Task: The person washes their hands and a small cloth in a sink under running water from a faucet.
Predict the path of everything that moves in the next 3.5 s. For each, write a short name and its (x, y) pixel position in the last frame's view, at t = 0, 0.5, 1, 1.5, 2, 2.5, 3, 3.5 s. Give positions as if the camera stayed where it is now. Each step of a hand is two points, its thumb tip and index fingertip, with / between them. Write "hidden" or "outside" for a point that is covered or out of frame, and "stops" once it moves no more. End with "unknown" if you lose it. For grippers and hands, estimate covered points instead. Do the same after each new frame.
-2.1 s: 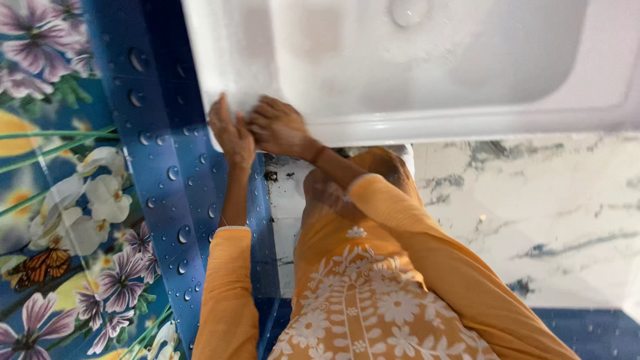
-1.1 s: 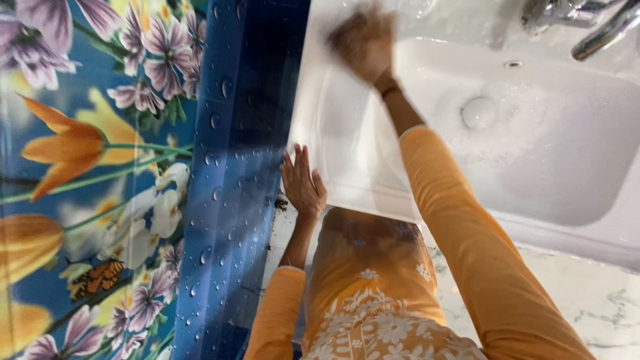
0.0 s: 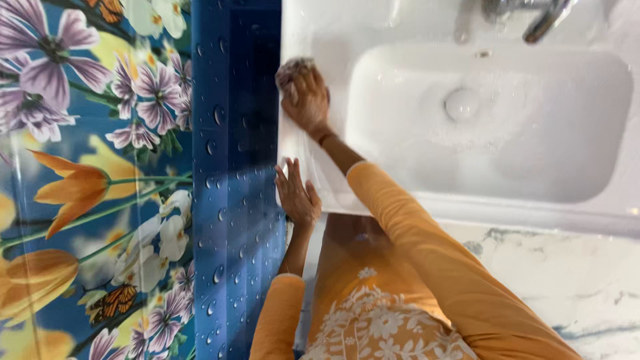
small purple-brown patterned cloth: (296, 76) (358, 146) (375, 162) (589, 126) (498, 180) (474, 81) (594, 38) outside
left hand: (309, 181)/(295, 163) (313, 181)/(302, 160) (313, 182)/(308, 162) (323, 182)/(315, 161) (343, 188)/(332, 170) (342, 191)/(334, 173) (343, 182)/(335, 166) (340, 176)/(331, 159)
right hand: (295, 89)/(299, 73) (353, 156)/(362, 133) (389, 157)/(387, 143) (561, 136)/(590, 111) (492, 194)/(489, 185) (469, 98)/(476, 85) (591, 44)/(603, 25) outside

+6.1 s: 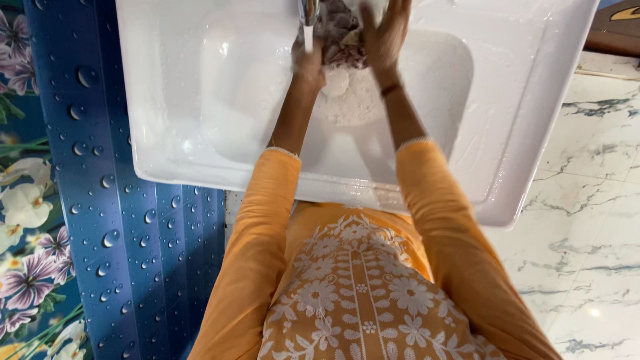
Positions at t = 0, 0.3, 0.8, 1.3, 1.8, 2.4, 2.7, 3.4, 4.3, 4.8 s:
small purple-brown patterned cloth: (340, 38) (335, 55) (333, 54) (321, 62) (325, 61) (318, 63) (316, 56) (312, 56) (332, 64) (330, 55)
left hand: (326, 32)/(326, 24) (307, 32)/(319, 26) (320, 40)/(307, 22) (317, 40)/(333, 39) (336, 36)/(328, 42) (297, 58)/(304, 44) (290, 39)/(294, 40) (288, 57)/(290, 51) (301, 54)/(311, 35) (299, 78)/(301, 64)
right hand: (367, 1)/outside (355, 43)/(344, 33) (337, 53)/(331, 30) (311, 71)/(336, 33) (331, 45)/(333, 42) (324, 66)/(316, 34) (334, 43)/(329, 34) (346, 39)/(341, 35) (343, 42)/(335, 33) (363, 18)/(348, 13)

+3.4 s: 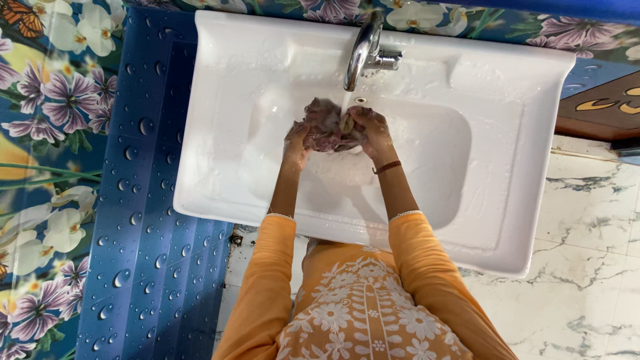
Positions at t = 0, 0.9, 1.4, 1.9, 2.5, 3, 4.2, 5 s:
small purple-brown patterned cloth: (329, 126) (345, 132) (344, 125) (332, 138) (341, 128) (334, 121) (339, 122) (322, 137)
left hand: (310, 127)/(312, 122) (321, 124)/(329, 111) (318, 141)/(320, 132) (283, 139)/(280, 134) (333, 121)/(329, 107) (320, 104)/(317, 101) (352, 134)/(341, 117) (305, 135)/(327, 122)
right hand: (357, 114)/(353, 112) (355, 116)/(348, 109) (370, 100)/(359, 96) (371, 148)/(366, 130) (365, 145)/(355, 119) (350, 126)/(353, 119) (346, 97)/(340, 91) (337, 147)/(333, 133)

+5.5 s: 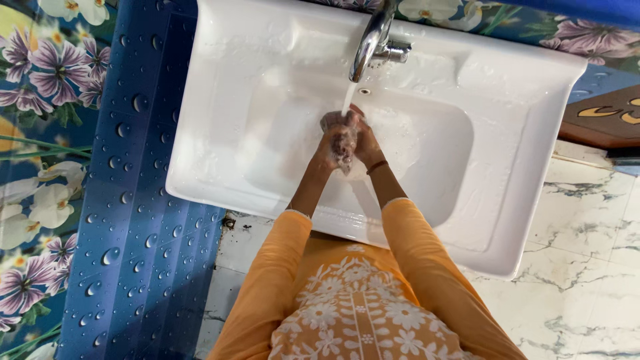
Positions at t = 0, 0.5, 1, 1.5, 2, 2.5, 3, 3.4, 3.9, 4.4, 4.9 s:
small purple-brown patterned cloth: (341, 140) (345, 137) (349, 146) (350, 131) (341, 131) (347, 128) (339, 113) (347, 106) (351, 103) (344, 100) (345, 102)
left hand: (344, 126)/(343, 131) (358, 134)/(354, 141) (360, 143)/(358, 141) (360, 136)/(352, 137) (350, 117)/(359, 135) (368, 133)/(359, 140) (359, 121)/(348, 124) (358, 104)/(362, 116) (364, 109)/(362, 114) (365, 107)/(358, 117) (356, 109)/(348, 108)
right hand: (356, 116)/(350, 108) (346, 98)/(341, 99) (351, 118)/(352, 116) (344, 106)/(350, 113) (354, 100)/(350, 90) (341, 96)/(338, 99) (338, 93)/(342, 96) (357, 86)/(339, 74) (342, 79)/(341, 80) (348, 77)/(344, 79) (343, 84)/(354, 77)

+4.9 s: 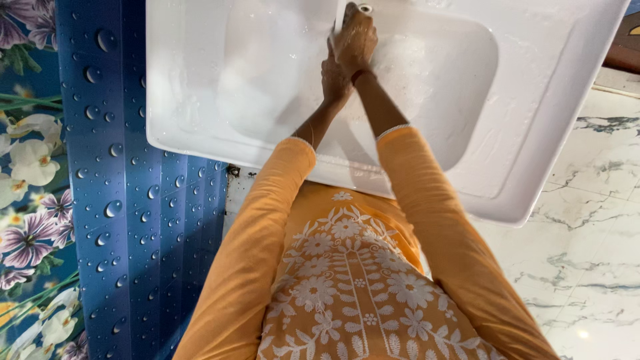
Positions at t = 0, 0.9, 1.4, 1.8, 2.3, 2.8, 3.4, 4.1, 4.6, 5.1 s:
small purple-brown patterned cloth: (341, 48) (341, 61) (351, 68) (356, 51) (339, 52) (291, 88) (261, 93) (256, 83) stops
left hand: (355, 58)/(345, 56) (357, 62)/(353, 67) (372, 75)/(363, 81) (376, 62)/(369, 66) (356, 55)/(344, 55) (305, 79)/(298, 85) (270, 82)/(271, 88) (264, 71)/(266, 78) stops
right hand: (339, 23)/(352, 13) (342, 31)/(324, 12) (338, 32)/(339, 36) (362, 14)/(357, 19) (369, 14)/(358, 7) outside outside outside outside outside

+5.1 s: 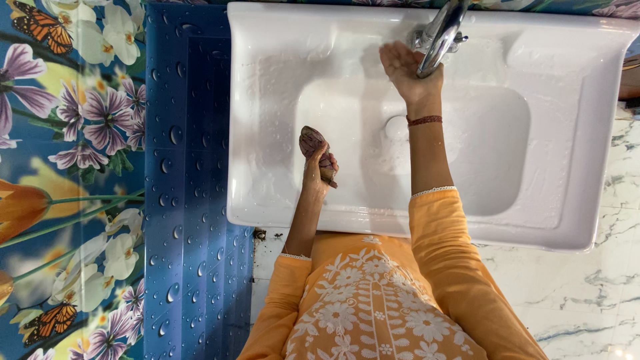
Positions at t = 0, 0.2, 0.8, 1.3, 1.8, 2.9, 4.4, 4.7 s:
small purple-brown patterned cloth: (318, 153) (314, 154) (289, 152) (288, 139) (281, 138) (283, 140) (289, 130) (301, 117)
left hand: (325, 144)/(326, 149) (321, 144)/(322, 149) (298, 143)/(298, 149) (297, 131)/(297, 135) (289, 132)/(289, 134) (292, 133)/(292, 137) (299, 123)/(298, 127) (309, 109)/(305, 108)
right hand: (429, 57)/(410, 48) (426, 54)/(410, 48) (351, 70)/(370, 50) (339, 71)/(345, 45) (332, 72)/(335, 56) (411, 70)/(391, 60) (411, 96)/(398, 88) (407, 96)/(401, 85)

